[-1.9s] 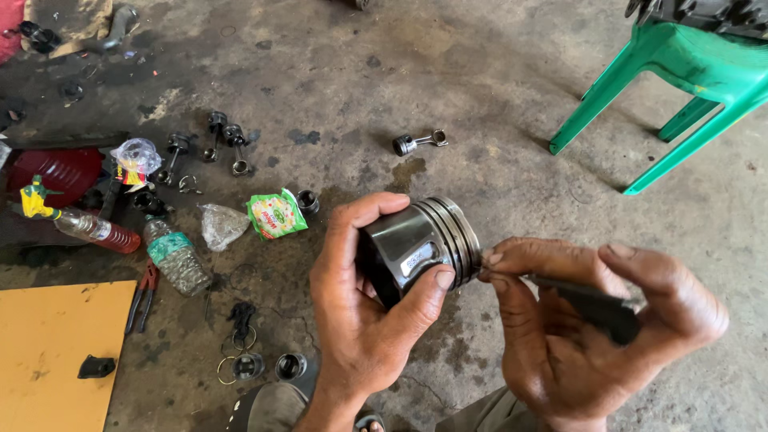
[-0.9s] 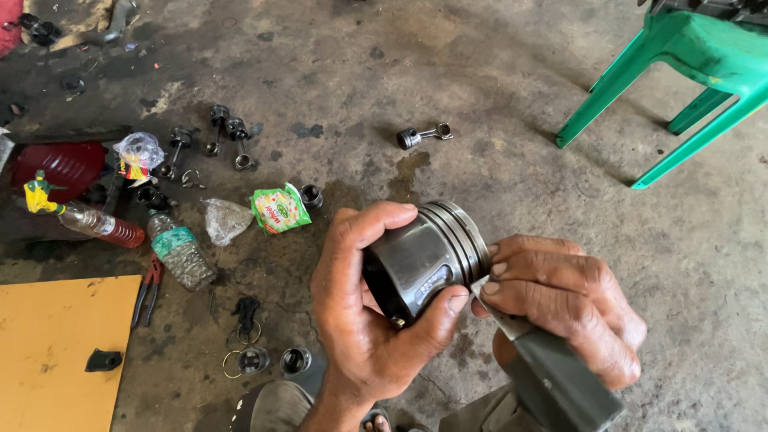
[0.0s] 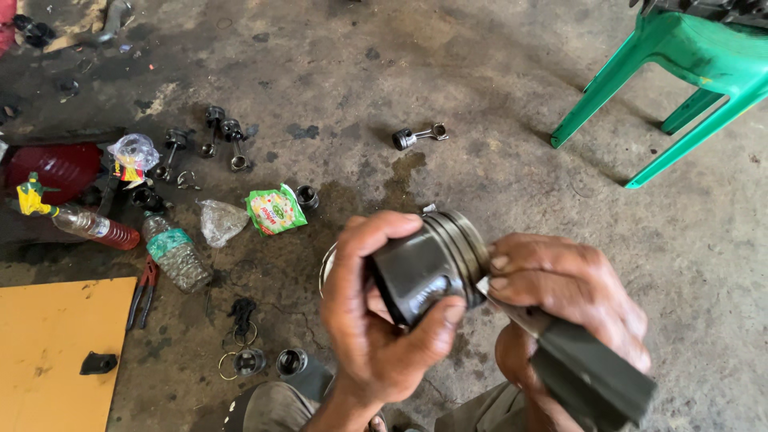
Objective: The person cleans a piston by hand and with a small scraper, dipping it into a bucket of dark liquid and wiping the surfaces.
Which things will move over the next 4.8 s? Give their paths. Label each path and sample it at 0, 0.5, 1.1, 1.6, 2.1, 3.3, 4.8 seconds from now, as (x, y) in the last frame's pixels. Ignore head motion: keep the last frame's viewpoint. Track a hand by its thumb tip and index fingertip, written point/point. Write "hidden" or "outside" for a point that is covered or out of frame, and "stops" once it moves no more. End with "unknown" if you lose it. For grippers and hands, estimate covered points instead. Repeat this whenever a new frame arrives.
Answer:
metal piston: (428, 266) (433, 263) (460, 272) (456, 276) (445, 266) (399, 241) (404, 245)
flat gray scraper strip: (576, 360) (601, 360) (605, 364) (603, 367) (586, 366) (582, 277) (555, 270)
left hand: (459, 305)/(410, 232) (474, 305)/(403, 227) (502, 317)/(438, 241) (495, 316)/(432, 243) (480, 308)/(421, 233) (430, 274)/(346, 226) (430, 274)/(353, 232)
right hand: (493, 302)/(515, 277) (516, 277)/(528, 278) (534, 264)/(533, 271) (524, 292)/(531, 273) (507, 307)/(520, 272) (518, 265)/(518, 255) (527, 267)/(526, 259)

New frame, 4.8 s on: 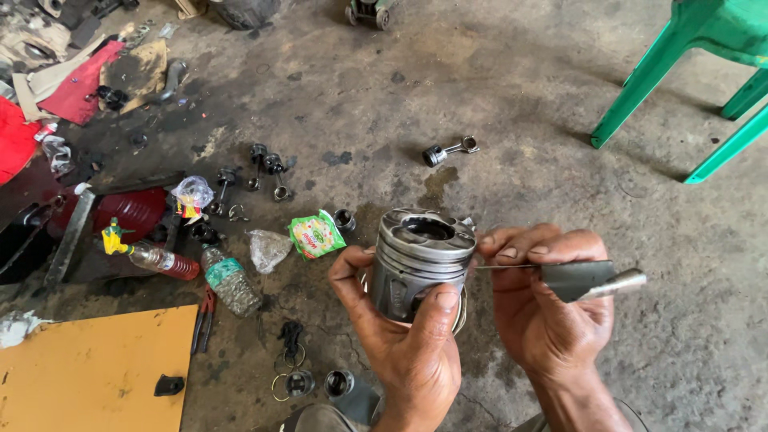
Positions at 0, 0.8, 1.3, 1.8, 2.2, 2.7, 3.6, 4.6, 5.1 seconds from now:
metal piston: (421, 264) (451, 279) (463, 279) (458, 263) (432, 257) (446, 259) (476, 264) (429, 268) (447, 277)
flat gray scraper strip: (574, 280) (598, 326) (566, 333) (569, 297) (606, 317) (602, 311) (547, 312) (587, 311) (598, 332)
left hand: (446, 290)/(373, 254) (491, 308)/(405, 259) (504, 300)/(427, 290) (503, 301)/(430, 220) (452, 296)/(414, 214) (473, 298)/(424, 215) (520, 280)/(439, 229) (362, 276)/(457, 253) (383, 285)/(474, 262)
right hand: (545, 278)/(543, 269) (590, 323)/(569, 295) (550, 321)/(543, 293) (559, 290)/(544, 273) (604, 324)/(576, 285) (588, 316)/(574, 279) (562, 313)/(549, 277) (554, 297)/(553, 290) (574, 304)/(574, 297)

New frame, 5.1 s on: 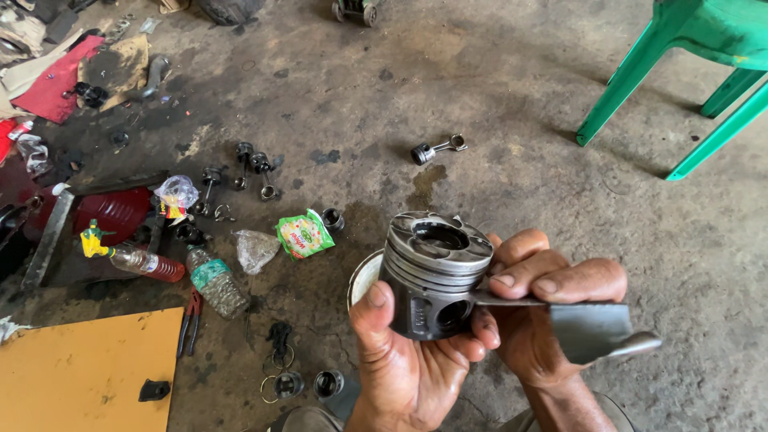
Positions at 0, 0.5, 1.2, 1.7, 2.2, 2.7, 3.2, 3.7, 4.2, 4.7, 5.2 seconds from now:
metal piston: (434, 275) (438, 277) (437, 280) (426, 272) (411, 270) (409, 274) (416, 277) (427, 270) (434, 269) (429, 269) (442, 271)
flat gray scraper strip: (583, 326) (582, 322) (586, 331) (615, 268) (498, 315) (561, 311) (569, 310) (548, 311) (545, 299) (549, 301) (562, 293)
left hand: (371, 284)/(462, 259) (375, 283)/(464, 263) (368, 291)/(477, 256) (356, 282)/(449, 242) (338, 266)/(449, 243) (336, 265)/(462, 252) (340, 277)/(468, 255) (361, 271)/(468, 254) (368, 271)/(459, 254) (362, 275)/(474, 249) (435, 307)/(442, 241)
right hand: (560, 299)/(560, 292) (563, 294)/(559, 289) (572, 310)/(555, 299) (578, 275)/(607, 255) (517, 280)/(513, 283) (566, 328)/(557, 290) (546, 295)/(561, 289) (529, 308)/(552, 281) (539, 302)/(553, 271) (545, 298)/(550, 277) (565, 304)/(564, 266)

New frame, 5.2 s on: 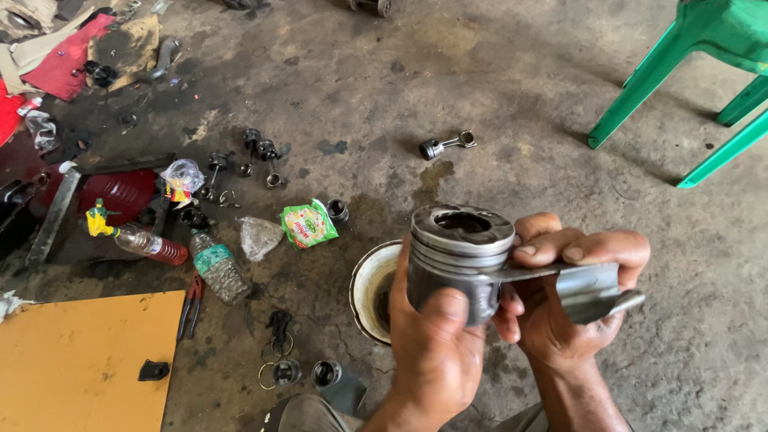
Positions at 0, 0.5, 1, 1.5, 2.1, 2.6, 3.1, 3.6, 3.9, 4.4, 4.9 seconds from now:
metal piston: (460, 262) (458, 269) (462, 251) (458, 254) (454, 250) (460, 251) (469, 247) (480, 252) (469, 250) (414, 219) hidden
flat gray scraper strip: (583, 290) (572, 317) (593, 284) (569, 304) (571, 290) (569, 295) (547, 298) (590, 281) (560, 297) (611, 253) (465, 226)
left hand: (452, 298)/(459, 231) (513, 289)/(400, 232) (493, 288)/(437, 198) (498, 272)/(400, 208) (500, 272)/(400, 203) (499, 271)/(402, 207) (503, 260)/(417, 204) (513, 293)/(475, 209) (511, 274)/(415, 208) (433, 253)/(398, 200) (409, 341)/(405, 323)
right hand: (587, 301)/(586, 263) (555, 318)/(586, 284) (587, 273)/(596, 260) (553, 325)/(579, 275) (560, 296)/(575, 269) (566, 299)/(583, 268) (548, 293)/(565, 271) (576, 269)/(590, 260) (544, 307)/(572, 270) (591, 242)/(607, 231) (485, 226)/(477, 220)

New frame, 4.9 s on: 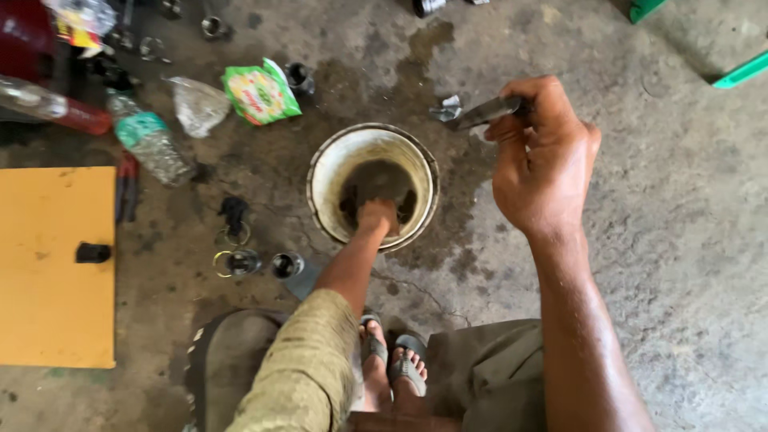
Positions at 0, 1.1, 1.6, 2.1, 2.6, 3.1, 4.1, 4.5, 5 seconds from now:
metal piston: hidden (398, 112) (356, 100) (353, 115) (329, 119) stops
flat gray scraper strip: (490, 112) (400, 155) (387, 151) (411, 132) (454, 98) (444, 141) (428, 158) (422, 158) (419, 155)
left hand: (392, 232)/(389, 212) (401, 161)/(388, 68) (346, 141)/(343, 67) (340, 149)/(350, 86) (324, 148)/(315, 78) (325, 147)/(327, 92) (317, 138)/(343, 107) (315, 140)/(348, 116) (322, 142)/(333, 102)
right hand: (518, 114)/(510, 104) (392, 163)/(393, 154) (382, 163)/(384, 143) (386, 168)/(391, 165) (457, 109)/(470, 91) (434, 126)/(434, 121) (437, 160)/(406, 139) (431, 156)/(405, 136) (421, 143)/(405, 132)

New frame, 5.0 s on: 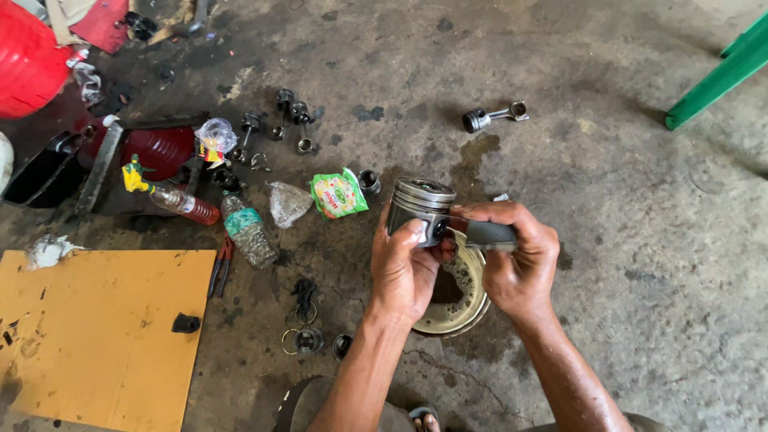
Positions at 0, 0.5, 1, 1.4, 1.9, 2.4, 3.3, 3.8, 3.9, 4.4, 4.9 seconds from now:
metal piston: (420, 212) (417, 211) (416, 213) (421, 209) (423, 209) (426, 208) (416, 209) (423, 210) (428, 211) (448, 215) (451, 219)
flat gray scraper strip: (488, 234) (487, 232) (485, 234) (492, 237) (503, 225) (512, 214) (515, 190) (530, 188) (526, 192) (496, 193) (497, 210)
left hand: (417, 224)/(422, 197) (413, 221)/(424, 197) (414, 224)/(417, 192) (424, 226)/(410, 184) (398, 213)/(436, 204) (393, 205)/(443, 200) (365, 204)/(448, 198) (375, 201)/(454, 201) (379, 202)/(453, 203) (406, 199)/(458, 215) (417, 197)/(465, 220)
right hand: (489, 225)/(477, 217) (480, 224)/(474, 218) (479, 225)/(473, 218) (489, 225)/(477, 220) (487, 216)/(484, 212) (507, 208)/(501, 199) (521, 191)/(530, 178) (527, 190)/(535, 182) (523, 195)/(532, 190) (507, 198)/(509, 186) (487, 219)/(497, 210)

